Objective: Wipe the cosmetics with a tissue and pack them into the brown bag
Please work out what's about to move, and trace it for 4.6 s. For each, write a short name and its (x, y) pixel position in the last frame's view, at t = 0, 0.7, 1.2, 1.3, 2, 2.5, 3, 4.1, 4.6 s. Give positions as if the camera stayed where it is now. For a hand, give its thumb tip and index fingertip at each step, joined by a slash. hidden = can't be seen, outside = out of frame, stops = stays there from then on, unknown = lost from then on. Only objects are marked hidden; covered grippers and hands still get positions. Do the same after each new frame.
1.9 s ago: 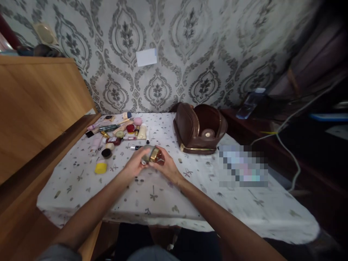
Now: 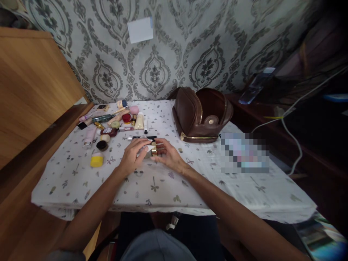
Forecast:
white tissue: (147, 148) (141, 150) (141, 154) (141, 154) (145, 156) (141, 144) (158, 148) (148, 150) (142, 148)
frosted jar with gold lid: (154, 149) (147, 155) (148, 155) (148, 155) (151, 144) (151, 147) (157, 140) (153, 155) (153, 154)
left hand: (147, 148)/(153, 143) (145, 144)/(149, 145) (146, 144)/(150, 147) (145, 144)/(148, 149) (145, 145)/(147, 144) (141, 143)/(143, 136) (157, 160)/(166, 158) (146, 150)/(150, 144) (143, 147)/(146, 143)
right hand: (151, 158)/(153, 141) (151, 162)/(150, 146) (152, 163)/(151, 147) (152, 164)/(151, 148) (153, 153)/(157, 139) (151, 154)/(155, 144) (165, 137)/(163, 141) (152, 156)/(154, 139) (151, 165)/(150, 149)

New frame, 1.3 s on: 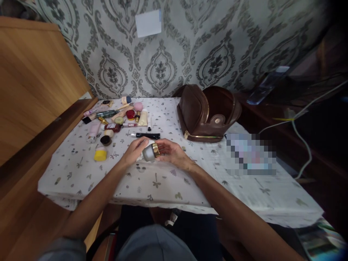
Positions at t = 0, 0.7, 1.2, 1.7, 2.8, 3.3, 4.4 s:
white tissue: (144, 150) (148, 153) (145, 140) (162, 144) (152, 147) (145, 144) (147, 145)
frosted jar with gold lid: (151, 152) (155, 141) (154, 144) (161, 137) (156, 151) (155, 151) (154, 148)
left hand: (149, 140)/(152, 145) (149, 141)/(150, 141) (145, 139)/(147, 133) (160, 156)/(169, 155) (149, 146)/(154, 140) (147, 143)/(150, 140) (157, 150)/(155, 142)
right hand: (155, 160)/(154, 144) (156, 149)/(160, 136) (154, 150)/(158, 140) (169, 134)/(167, 138) (155, 152)/(157, 136) (154, 161)/(153, 146) (154, 157)/(152, 139)

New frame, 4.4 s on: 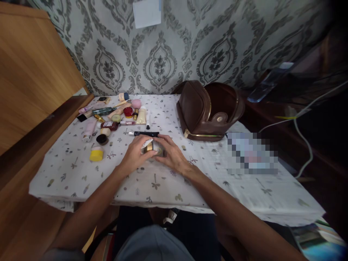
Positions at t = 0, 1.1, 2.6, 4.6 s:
white tissue: (146, 145) (148, 139) (154, 147) hidden
frosted jar with gold lid: (154, 148) (158, 140) (239, 85) hidden
left hand: (156, 150)/(154, 141) (147, 142)/(153, 130) (152, 147)/(156, 141) (155, 150)/(160, 151)
right hand: (154, 157)/(151, 138) (161, 147)/(161, 139) (225, 96)/(243, 73) (207, 110)/(210, 108)

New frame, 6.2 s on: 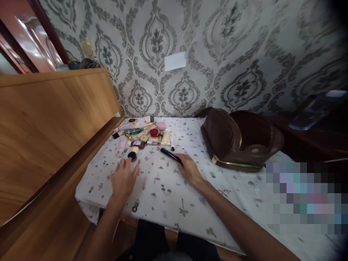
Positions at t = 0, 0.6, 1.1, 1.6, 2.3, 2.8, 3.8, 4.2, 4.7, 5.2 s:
white tissue: hidden hidden hidden hidden hidden (159, 160) (167, 162) (186, 166) (174, 171) (173, 173)
clear jar with pink lid: hidden hidden hidden hidden (157, 120) (170, 149) (182, 164) (189, 168) (181, 166) (183, 166)
small yellow jar: (136, 166) (145, 161) (150, 150) stops
left hand: (137, 164)/(131, 160) (147, 164)/(146, 154) (137, 128)/(136, 127) (138, 127)/(135, 123) (156, 116)/(159, 114) (173, 144)/(172, 141) (171, 153)/(169, 153) (186, 169)/(193, 159) (178, 155)/(182, 155) (178, 157)/(181, 156)
right hand: (179, 162)/(173, 155) (179, 165)/(172, 157) (177, 163)/(172, 156) (176, 160)/(172, 154) (171, 158)/(167, 153) (171, 163)/(174, 145) (179, 174)/(182, 156) (180, 174)/(181, 160) (180, 176)/(184, 156) (180, 177)/(184, 156)

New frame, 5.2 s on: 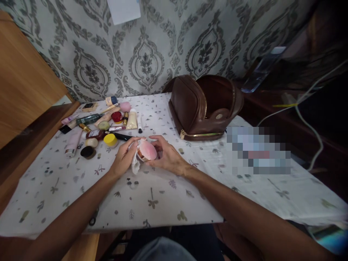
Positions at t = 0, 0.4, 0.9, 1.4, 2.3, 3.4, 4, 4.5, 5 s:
white tissue: (135, 162) (136, 161) (137, 162) (135, 159) (133, 155) (134, 145) (136, 148) (128, 143) (135, 143)
clear jar with pink lid: (147, 151) (148, 148) (148, 148) (149, 152) (145, 152) (148, 145) (149, 150) (146, 156) (145, 161)
left hand: (138, 141)/(145, 138) (139, 141)/(144, 136) (140, 144)/(146, 138) (144, 148)/(151, 142) (132, 137)/(138, 139) (147, 151)/(140, 134) (141, 153)/(146, 140) (133, 137)/(132, 136) (129, 135)/(140, 139)
right hand: (145, 164)/(148, 138) (146, 159)/(153, 131) (146, 159)/(148, 139) (144, 162)/(145, 145) (146, 166)/(145, 143) (147, 155)/(149, 137) (142, 161)/(145, 142) (141, 172)/(141, 148) (138, 176)/(138, 153)

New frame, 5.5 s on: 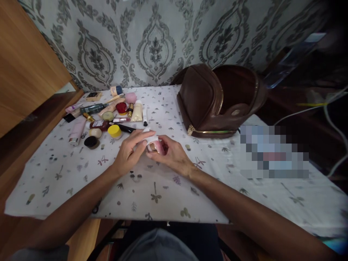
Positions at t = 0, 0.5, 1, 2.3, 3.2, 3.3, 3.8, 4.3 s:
white tissue: (151, 138) (141, 135) (142, 135) (140, 138) (160, 142) (163, 143) (152, 141) (150, 138)
clear jar with pink lid: (155, 146) (153, 145) (155, 145) (153, 146) (160, 137) (162, 133) (166, 134) (162, 140)
left hand: (147, 141)/(157, 134) (143, 137)/(143, 123) (145, 139)/(142, 129) (142, 136)/(145, 131) (154, 152)/(168, 146) (155, 153)/(169, 147) (149, 149)/(160, 146) (145, 141)/(151, 137)
right hand: (146, 154)/(152, 140) (149, 160)/(150, 134) (149, 159)/(152, 138) (147, 162)/(148, 140) (155, 153)/(157, 133) (160, 149)/(158, 132) (166, 147)/(156, 132) (160, 160)/(154, 132)

